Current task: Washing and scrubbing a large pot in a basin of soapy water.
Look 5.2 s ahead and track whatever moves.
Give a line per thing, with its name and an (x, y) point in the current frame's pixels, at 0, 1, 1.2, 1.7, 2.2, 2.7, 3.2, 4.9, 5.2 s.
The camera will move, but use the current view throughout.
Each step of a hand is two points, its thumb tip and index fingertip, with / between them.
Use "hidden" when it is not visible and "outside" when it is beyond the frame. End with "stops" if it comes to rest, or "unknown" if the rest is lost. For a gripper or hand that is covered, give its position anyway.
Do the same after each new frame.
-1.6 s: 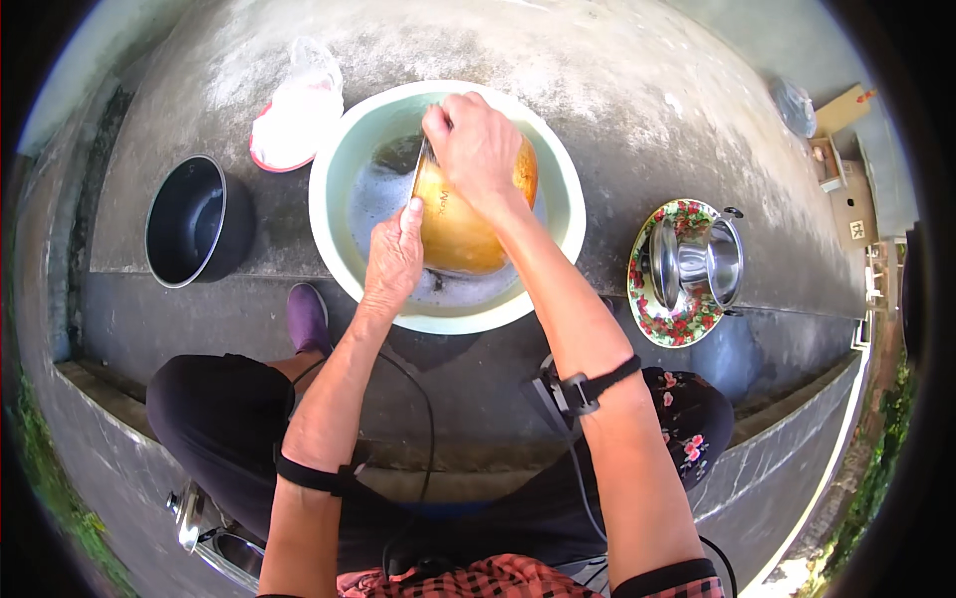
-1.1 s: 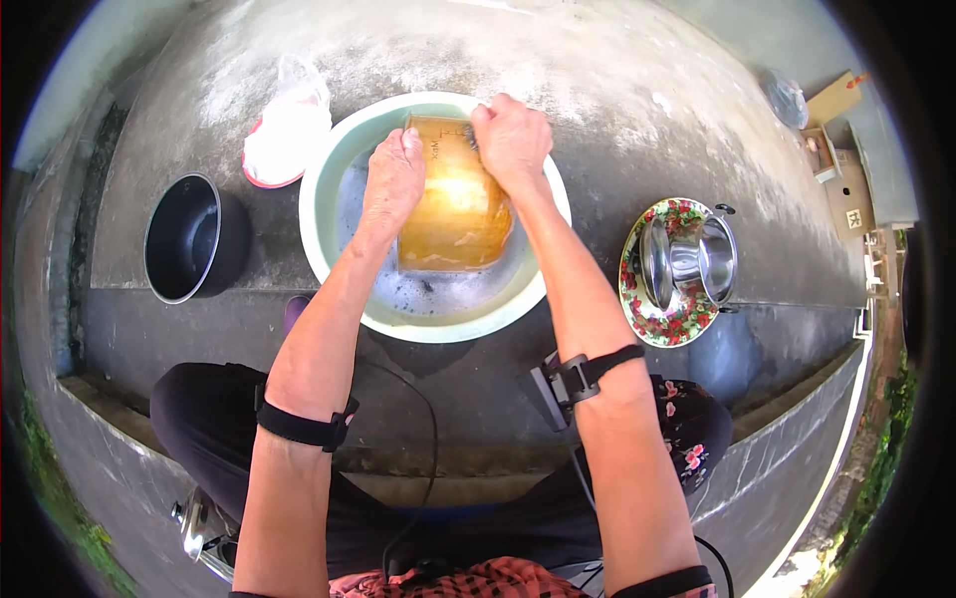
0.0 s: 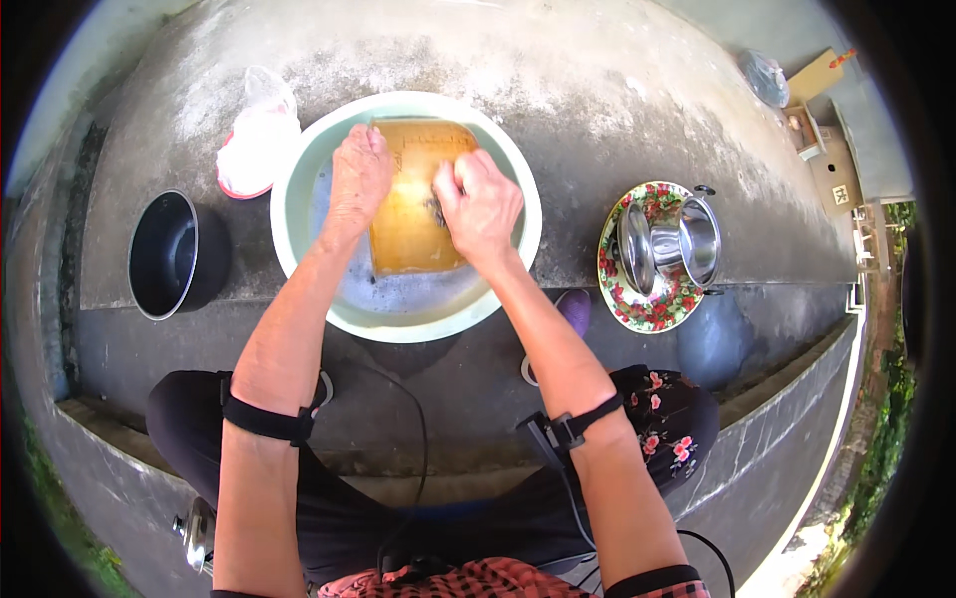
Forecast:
large golden metal pot: (421, 196) (412, 203) (414, 201) (409, 203) (418, 199) (416, 195) (410, 198) (415, 198) (402, 196)
steel wool scrubber: (438, 206) (442, 142) (439, 219) (436, 183) (454, 134) (462, 216) (453, 134) (468, 119) (446, 191)
right hand: (445, 170)/(461, 184) (457, 115)/(465, 126) (453, 173)/(467, 191) (447, 149)/(463, 166) (457, 103)/(464, 121) (488, 184)/(488, 205) (463, 105)/(470, 123) (493, 91)/(491, 110) (471, 142)/(473, 169)

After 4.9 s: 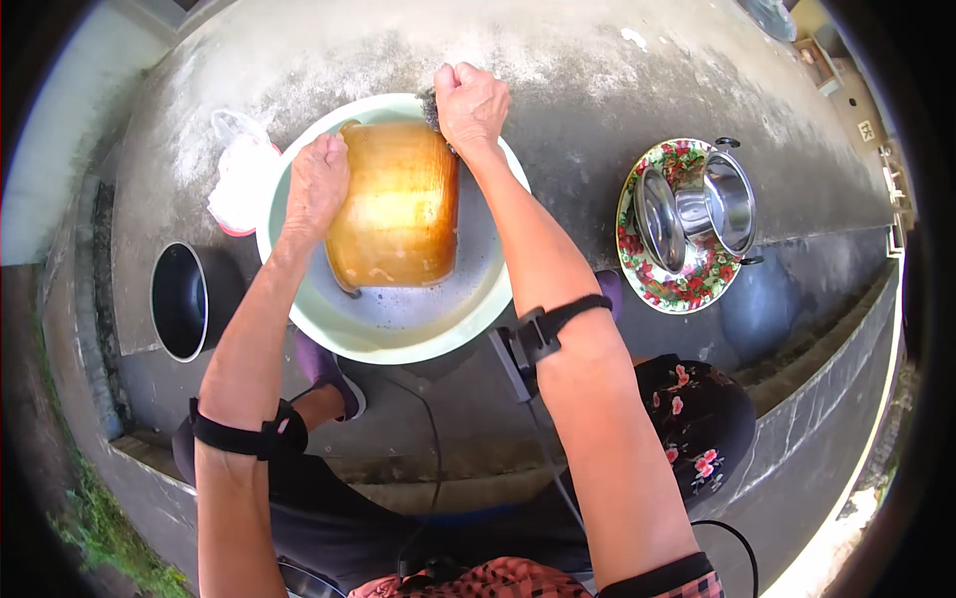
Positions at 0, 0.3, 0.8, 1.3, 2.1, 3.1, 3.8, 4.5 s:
steel wool scrubber: (430, 109) (415, 194) (407, 216) (382, 193) (339, 240) (369, 161) (396, 159) (422, 158)
left hand: (336, 134)/(336, 148) (327, 137)/(327, 149) (323, 136)/(325, 149) (329, 130)/(332, 144) (353, 117)/(366, 129) (334, 179)/(365, 184) (329, 164)/(350, 170) (336, 151)/(334, 150)
right hand: (448, 72)/(453, 93) (429, 136)/(440, 164) (426, 151)/(442, 182) (386, 143)/(406, 157) (349, 235)/(346, 223) (370, 143)/(380, 136) (337, 198)/(345, 188) (432, 131)/(440, 128)

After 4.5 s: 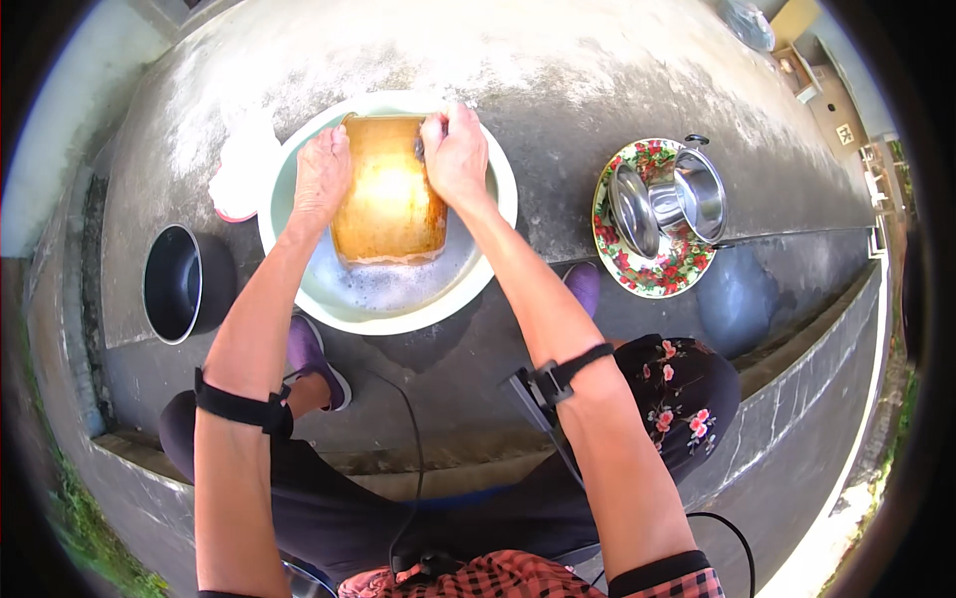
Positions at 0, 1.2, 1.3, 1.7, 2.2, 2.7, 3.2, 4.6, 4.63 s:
steel wool scrubber: (423, 147) (408, 183) (406, 149) (408, 189) (408, 124) (407, 116) (427, 218) (431, 204) (431, 197)
right hand: (433, 123)/(440, 121) (435, 159)/(423, 144) (432, 125)/(420, 117) (424, 159)/(415, 149) (419, 110)/(407, 114) (409, 92)/(395, 96) (443, 203)/(457, 178) (444, 173)/(449, 175) (442, 166)/(447, 168)

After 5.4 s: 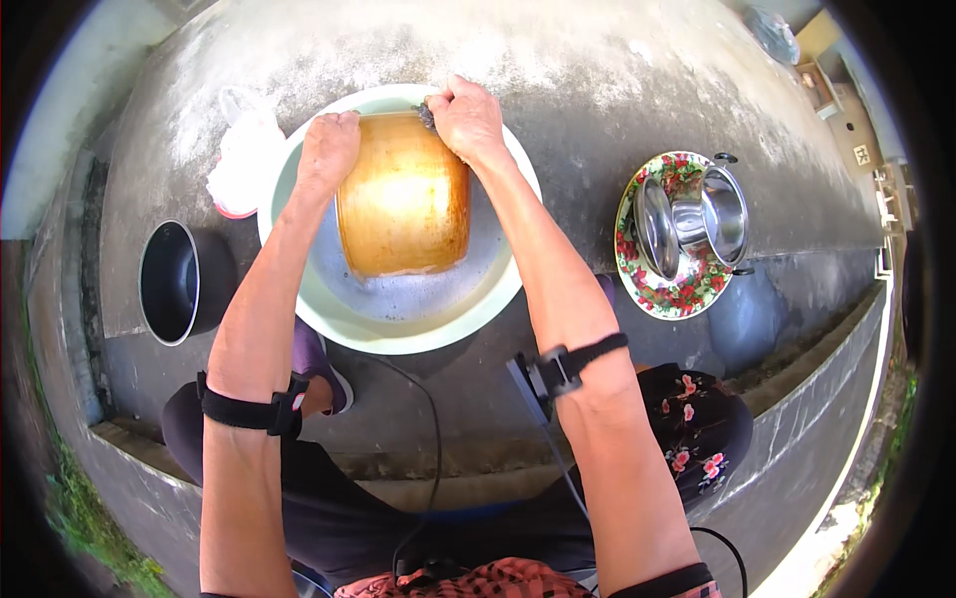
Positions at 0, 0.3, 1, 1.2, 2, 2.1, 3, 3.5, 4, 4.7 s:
large golden metal pot: (403, 194) (396, 193) (403, 182) (411, 191) (380, 192) (378, 191) (380, 207) (376, 239) (376, 227) (408, 175)
steel wool scrubber: (427, 117) (434, 199) hidden hidden (461, 292) (458, 293) (482, 247) (467, 189) hidden hidden
left hand: (353, 119)/(346, 130) (342, 121)/(341, 130) (352, 111)/(355, 121) (360, 127)/(372, 141) (452, 226)/(441, 223) (447, 249)/(443, 238) (388, 297)/(384, 287) (384, 208)/(367, 213) (391, 170)/(378, 180) (294, 141)/(334, 131)
right hand: (435, 103)/(447, 108) (449, 162)/(459, 169) (365, 241)/(365, 228) (411, 290)/(404, 292) (465, 251)/(457, 249) (473, 245)/(467, 242) (466, 192)/(476, 183) (464, 152)/(453, 161) (462, 168)/(459, 167) (507, 154)/(491, 154)

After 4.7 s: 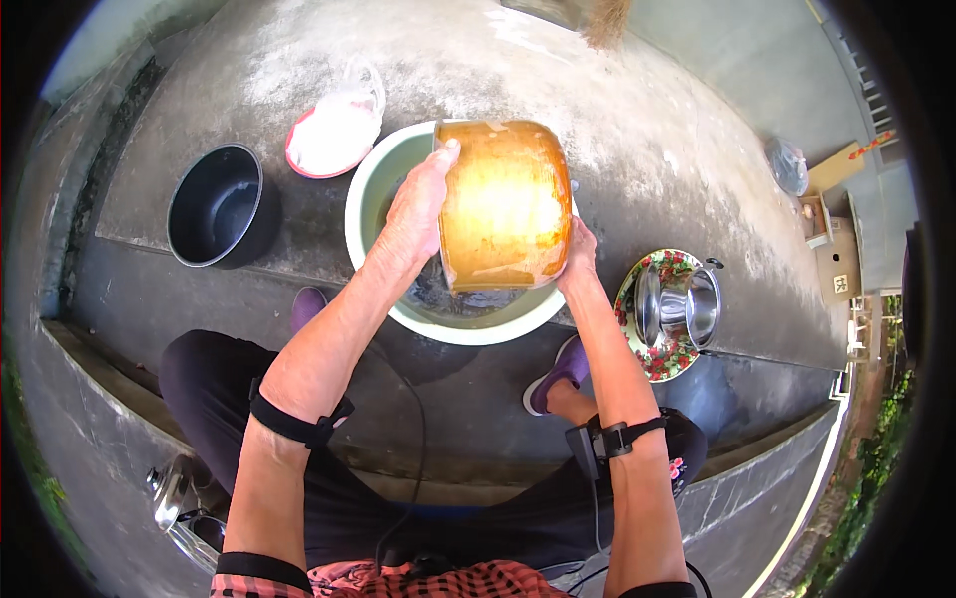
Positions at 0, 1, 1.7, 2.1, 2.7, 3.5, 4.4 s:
large golden metal pot: (502, 203) (479, 131) (496, 200) (485, 217) (455, 222) (487, 237) (483, 245)
teal scouring cloth: hidden hidden (480, 304) (494, 190) (465, 151) (496, 163) (505, 181)
left hand: (455, 138)/(477, 145) (418, 68)/(443, 73) (469, 161)/(483, 181) (481, 197)/(474, 215) (436, 165)/(426, 182) (427, 229)/(421, 237) (433, 232)/(422, 245)
right hand: (568, 216)/(555, 211) (472, 279)/(466, 271) (500, 303)/(483, 292) (499, 209)/(496, 177) (471, 155)/(471, 151) (492, 156)/(491, 173) (513, 178)/(506, 192)

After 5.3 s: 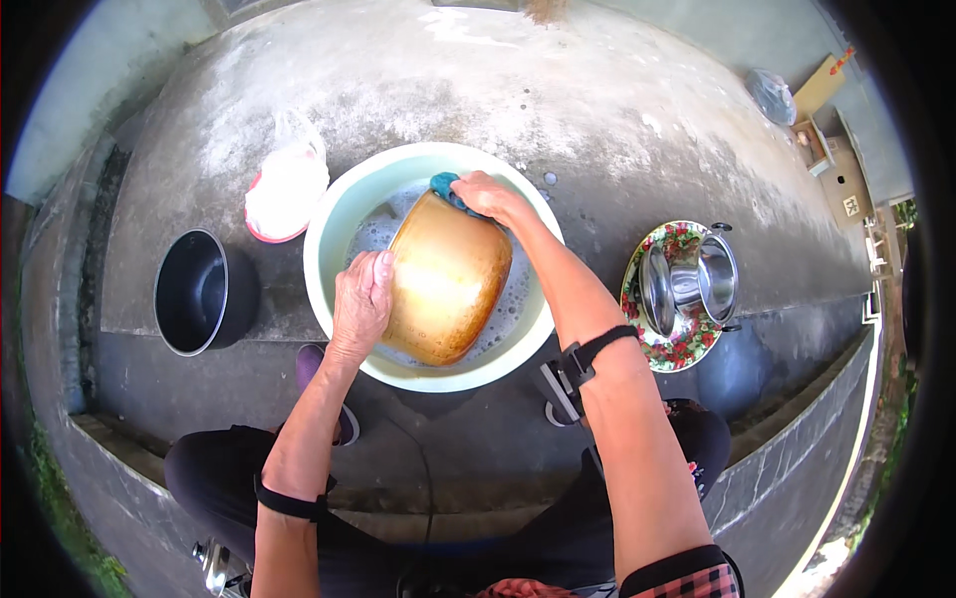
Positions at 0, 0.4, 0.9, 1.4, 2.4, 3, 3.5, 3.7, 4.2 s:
large golden metal pot: (444, 280) (431, 280) (417, 268) (389, 251) (418, 261) (433, 271) (456, 272) (446, 273) (434, 276)
teal scouring cloth: (448, 188) (474, 199) (450, 284) (472, 223) (482, 271) (411, 181) (437, 297) (426, 293) (452, 196)
left hand: (386, 256)/(384, 265) (402, 218)/(394, 231) (391, 197)/(382, 210) (315, 203)/(320, 224) (364, 233)/(367, 241) (378, 289)/(381, 304) (404, 201)/(404, 214) (425, 201)/(415, 219) (397, 226)/(395, 228)
right hand: (451, 187)/(461, 197) (477, 204)/(484, 214) (468, 291)/(473, 263) (470, 235)/(485, 214) (479, 280)/(478, 259) (421, 185)/(421, 193) (442, 323)/(435, 295) (441, 304)/(438, 278) (460, 205)/(454, 207)

